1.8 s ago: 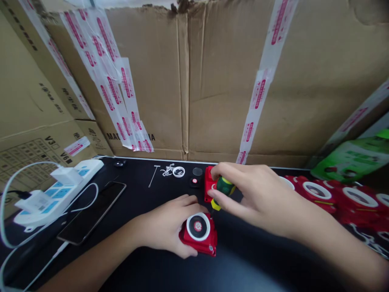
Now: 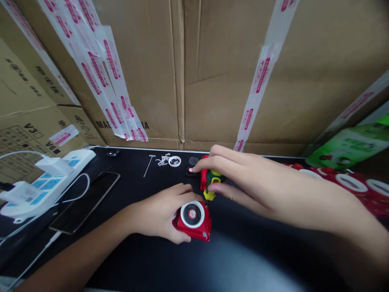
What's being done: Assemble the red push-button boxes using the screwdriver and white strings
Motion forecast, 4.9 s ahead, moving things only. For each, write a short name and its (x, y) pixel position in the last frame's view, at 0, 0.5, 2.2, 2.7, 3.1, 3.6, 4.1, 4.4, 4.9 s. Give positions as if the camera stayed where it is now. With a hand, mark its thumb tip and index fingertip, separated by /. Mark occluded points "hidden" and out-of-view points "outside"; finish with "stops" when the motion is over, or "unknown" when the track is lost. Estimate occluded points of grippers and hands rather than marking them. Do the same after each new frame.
right hand: (212, 186)/(198, 178) (233, 182)/(205, 194) unknown

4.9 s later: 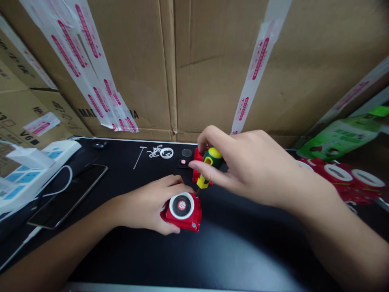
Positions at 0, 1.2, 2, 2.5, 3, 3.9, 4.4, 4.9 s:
green and yellow screwdriver: (207, 170) (204, 172) (209, 171) (205, 171) (210, 172) (206, 174) (215, 169) (205, 171)
right hand: (194, 163)/(204, 151) (206, 169)/(197, 162) (190, 171)/(209, 156) (208, 167)/(200, 159) (192, 165)/(210, 156) (211, 175)/(192, 167) (189, 169)/(205, 140) (196, 177)/(192, 147)

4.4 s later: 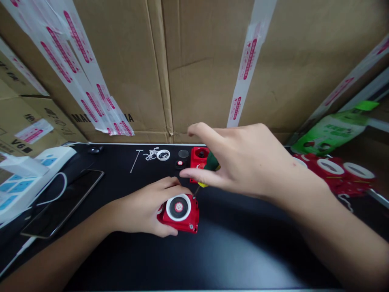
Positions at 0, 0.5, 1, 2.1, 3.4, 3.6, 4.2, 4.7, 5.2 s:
green and yellow screwdriver: (208, 169) (199, 171) (198, 174) (198, 162) (281, 58) (299, 49) (253, 154) (231, 198) (220, 207)
red push-button box with white ring: (179, 213) (178, 213) (178, 214) (172, 218) (168, 222) (168, 222) (182, 211) (189, 207) (188, 207)
left hand: (173, 232)/(194, 199) (172, 235)/(192, 200) (173, 235)/(194, 201) (185, 202)/(184, 199) (161, 151)/(159, 150) (168, 146)/(165, 146) (183, 236)/(194, 193) (195, 220)/(196, 193) (194, 219)/(194, 196)
right hand: (182, 170)/(198, 141) (189, 177)/(184, 148) (208, 179)/(173, 153) (204, 160)/(184, 119) (320, 29)/outside unknown

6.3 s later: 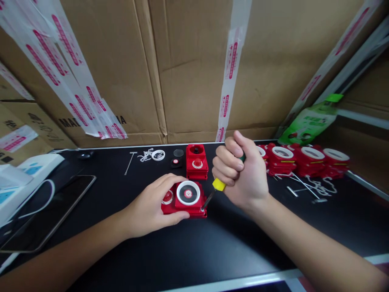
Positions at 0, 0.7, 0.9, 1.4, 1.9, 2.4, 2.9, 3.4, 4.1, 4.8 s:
green and yellow screwdriver: (219, 183) (218, 175) (220, 188) (207, 159) (203, 159) (206, 164) (206, 162) (204, 168) (203, 165) (205, 162)
red push-button box with white ring: (184, 200) (183, 198) (183, 197) (178, 191) stops
left hand: (189, 213)/(189, 183) (189, 212)/(188, 183) (188, 214)/(189, 182) (183, 204)/(182, 176) (183, 203)/(182, 176) (180, 208)/(184, 177) (180, 210)/(185, 178) (181, 210)/(184, 178) (180, 211)/(183, 178) (179, 209)/(183, 175)
right hand: (232, 126)/(243, 154) (198, 149)/(221, 181) (212, 169)/(216, 192) (219, 138)/(201, 153) (217, 144)/(204, 164) (220, 142)/(191, 163) (218, 147)/(200, 160) (215, 150)/(190, 178) (210, 161)/(202, 169) (217, 154)/(194, 159)

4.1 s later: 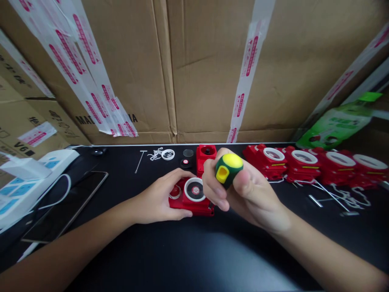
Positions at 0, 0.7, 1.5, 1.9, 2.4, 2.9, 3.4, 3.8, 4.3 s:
green and yellow screwdriver: (227, 172) (228, 168) (229, 170) (231, 168) (230, 167) (234, 168) stops
right hand: (238, 168)/(223, 176) (245, 161)/(213, 164) (241, 160)/(225, 170) (245, 147)/(214, 165) (247, 149)/(218, 162) (253, 147)/(221, 166) (253, 148)/(220, 164) (253, 152)/(226, 169) (259, 151)/(228, 168)

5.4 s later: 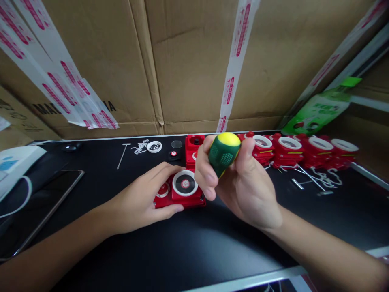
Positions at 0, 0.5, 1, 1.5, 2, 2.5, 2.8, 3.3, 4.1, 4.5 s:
green and yellow screwdriver: (222, 156) (222, 157) (219, 159) (218, 161) (216, 162) (221, 160) (226, 160) (222, 162) (223, 162) (219, 160)
right hand: (243, 134)/(202, 150) (229, 152)/(214, 151) (233, 146)/(211, 155) (226, 159)/(213, 150) (214, 169)/(210, 150) (229, 162)/(214, 151) (224, 171)/(219, 155) (231, 169)/(213, 158) (244, 153)/(210, 158) (233, 155)/(211, 160)

